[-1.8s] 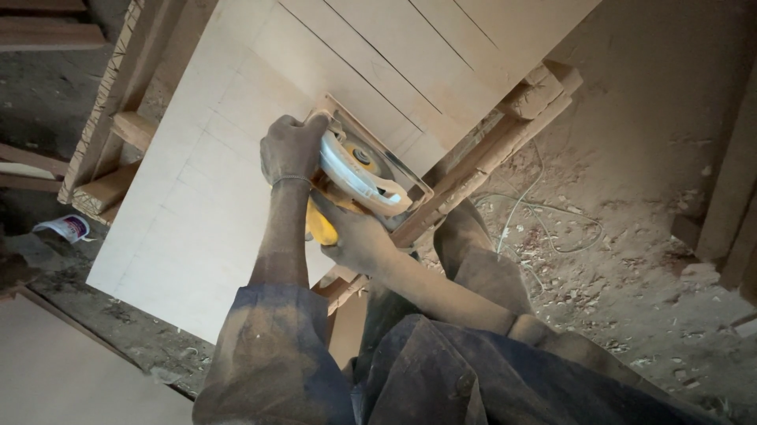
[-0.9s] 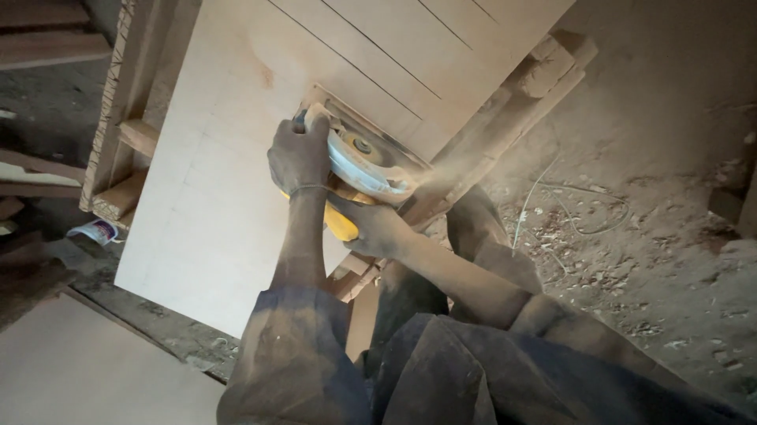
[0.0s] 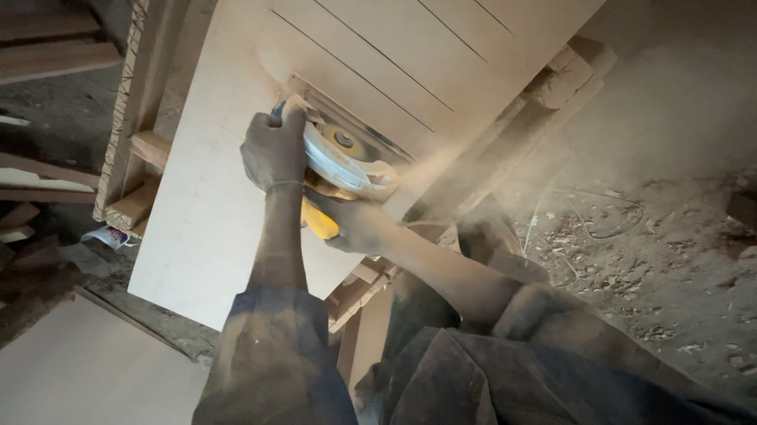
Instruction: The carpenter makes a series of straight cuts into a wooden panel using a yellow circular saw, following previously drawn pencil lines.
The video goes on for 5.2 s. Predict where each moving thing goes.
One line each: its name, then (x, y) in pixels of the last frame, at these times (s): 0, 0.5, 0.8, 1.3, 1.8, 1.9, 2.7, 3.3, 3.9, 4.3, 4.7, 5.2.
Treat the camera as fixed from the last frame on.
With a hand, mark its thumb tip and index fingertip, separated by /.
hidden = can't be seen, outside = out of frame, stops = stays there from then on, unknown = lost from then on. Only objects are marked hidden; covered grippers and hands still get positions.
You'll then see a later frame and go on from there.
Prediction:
yellow circular saw: (334, 162) (302, 142) (283, 130) (268, 120) (270, 121) (272, 123) (351, 237) (356, 226) (353, 224) stops
left hand: (302, 114)/(287, 126) (266, 88)/(251, 101) (244, 76)/(230, 91) (221, 63)/(210, 91) (216, 58)/(208, 89) (223, 65)/(216, 88) (322, 182)/(310, 189) (328, 174)/(315, 183) (323, 169)/(309, 178) stops
right hand: (318, 242)/(313, 205) (284, 221)/(278, 181) (263, 214)/(260, 175) (263, 196)/(237, 156) (258, 192)/(229, 153) (244, 200)/(227, 158) (314, 300)/(309, 257) (319, 288)/(315, 245) (322, 289)/(313, 250) (322, 286)/(317, 253) (324, 287)/(317, 249) (332, 282)/(325, 247)

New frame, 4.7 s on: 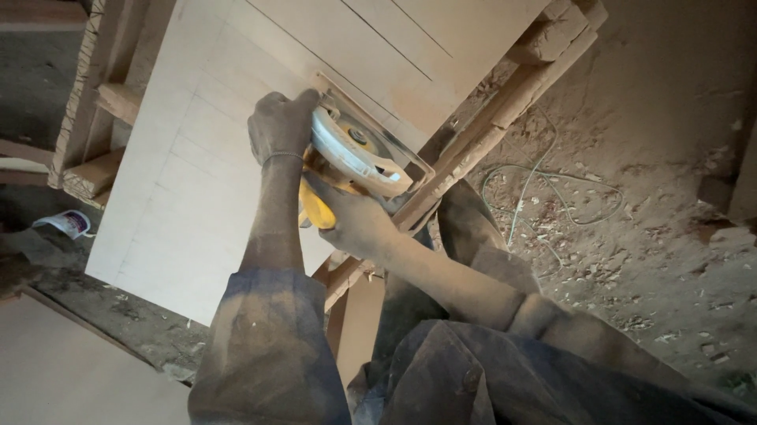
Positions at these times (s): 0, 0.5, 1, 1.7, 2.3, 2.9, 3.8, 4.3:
yellow circular saw: (350, 158) (352, 157) (345, 147) (321, 128) (284, 98) (256, 83) (241, 78) (336, 180)
left hand: (316, 100)/(301, 113) (315, 99)/(303, 114) (315, 91)/(302, 104) (289, 69)/(273, 88) (238, 29)/(230, 60) (210, 13)/(202, 41) (189, 3)/(183, 31) (304, 111)/(293, 131)
right hand: (317, 229)/(309, 188) (324, 227)/(317, 190) (330, 225)/(320, 185) (311, 212)/(300, 171) (273, 176)/(253, 137) (244, 159)/(215, 106) (220, 151)/(196, 101) (289, 246)/(283, 195)

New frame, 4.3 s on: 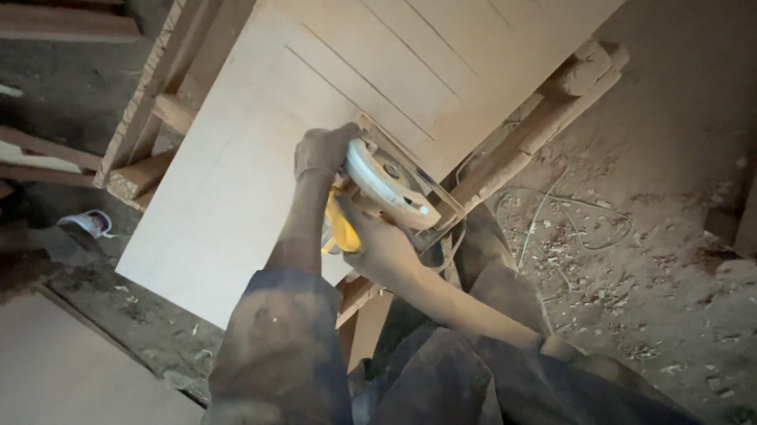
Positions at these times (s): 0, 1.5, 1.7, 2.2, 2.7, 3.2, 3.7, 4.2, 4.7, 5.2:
yellow circular saw: (381, 192) (348, 204) (346, 204) (350, 205) (358, 205) (360, 203) (361, 204) (364, 203) (364, 203) (354, 198)
left hand: (356, 129)/(340, 145) (327, 148)/(309, 162) (326, 148)/(309, 162) (325, 149)/(310, 163) (327, 155)/(320, 174) (330, 155)/(321, 174) (330, 154)/(314, 167) (332, 156)/(328, 176) (335, 155)/(328, 177) (325, 152)/(318, 171)
right hand: (337, 251)/(334, 205) (313, 267)/(309, 225) (312, 265)/(310, 226) (318, 265)/(316, 231) (336, 263)/(323, 225) (342, 259)/(331, 231) (342, 257)/(331, 231) (343, 263)/(336, 235) (346, 266)/(338, 236) (336, 258)/(327, 230)

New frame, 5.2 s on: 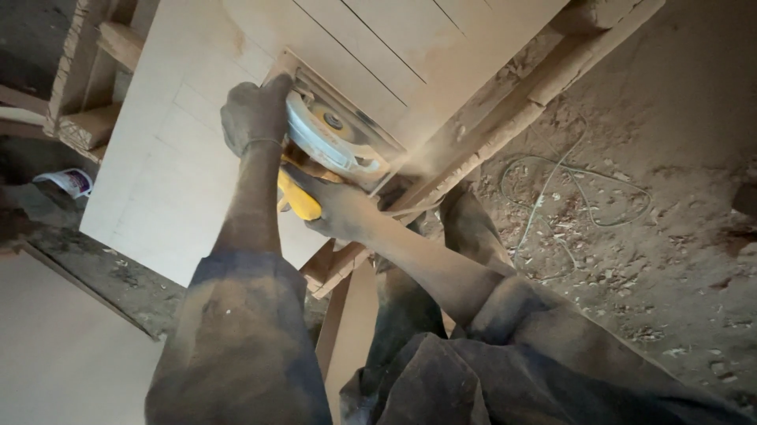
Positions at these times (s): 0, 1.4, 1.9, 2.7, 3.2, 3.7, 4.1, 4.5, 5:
yellow circular saw: (323, 144) (248, 87) (224, 68) (215, 54) (213, 61) (270, 135) (288, 179) (293, 178) (294, 177)
left hand: (283, 81)/(278, 107) (201, 7)/(178, 25) outside outside outside (235, 70)/(221, 80) (266, 122)/(246, 127) (268, 125)/(248, 128) (272, 126)/(251, 125)
right hand: (301, 215)/(293, 183) (226, 165)/(205, 112) (200, 146)/(175, 88) (190, 134)/(168, 87) (189, 135)/(166, 84) (217, 198)/(209, 135) (237, 245)/(242, 197) (246, 241)/(246, 199) (253, 242)/(252, 208)

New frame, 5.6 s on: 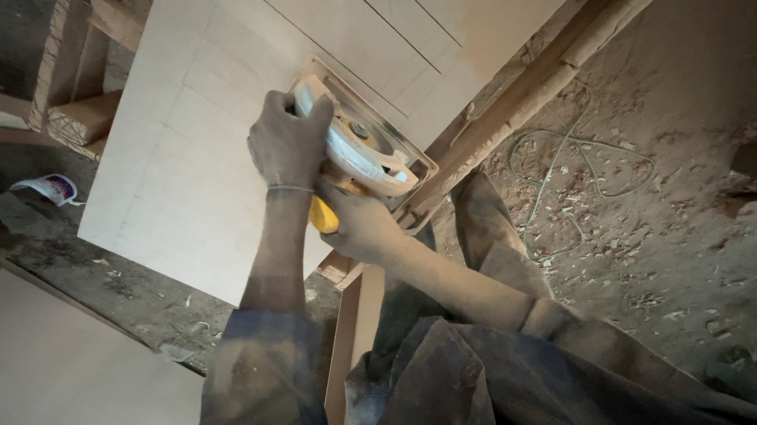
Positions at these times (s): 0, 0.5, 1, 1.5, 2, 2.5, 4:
yellow circular saw: (355, 155) (356, 151) (355, 148) (352, 142) (320, 117) (292, 99) (265, 92)
left hand: (330, 102)/(298, 103) (340, 102)/(306, 107) (347, 106)/(312, 110) (338, 99)/(304, 105) (289, 66)/(265, 80) (242, 38)/(229, 59) (208, 9)/(193, 36)
right hand: (321, 232)/(315, 199) (327, 230)/(327, 198) (329, 229)/(333, 198) (328, 226)/(327, 189) (311, 209)/(298, 165) (282, 187)/(264, 150) (236, 166)/(217, 117)

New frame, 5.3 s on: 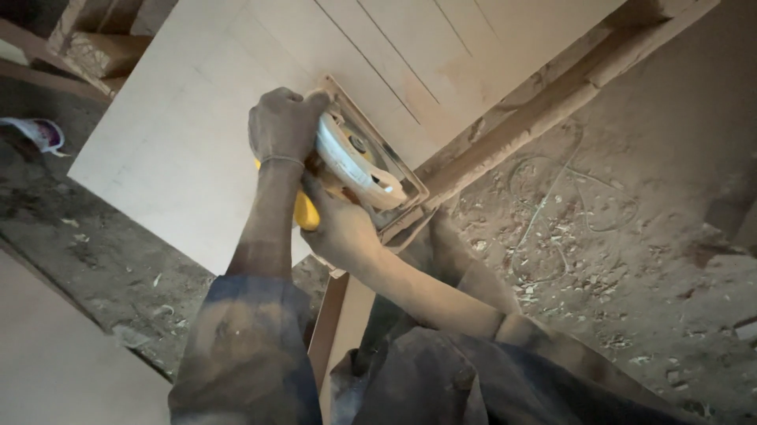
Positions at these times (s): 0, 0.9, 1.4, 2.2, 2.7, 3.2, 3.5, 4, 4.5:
yellow circular saw: (347, 166) (345, 162) (349, 159) (349, 155) (337, 142) (309, 119) (293, 100) (274, 84) (273, 81)
left hand: (328, 99)/(306, 105) (327, 97)/(304, 97) (328, 100)/(306, 102) (331, 103)/(313, 111) (306, 82)/(298, 97) (281, 53)/(265, 68) (260, 31)/(244, 47) (236, 5)/(219, 22) (232, 2)/(215, 20)
right hand: (301, 226)/(301, 177) (301, 224)/(301, 175) (306, 226)/(308, 184) (321, 224)/(316, 184) (309, 214)/(298, 173) (285, 188)/(269, 147) (268, 172)/(250, 129) (247, 153)/(225, 99) (240, 148)/(222, 106)

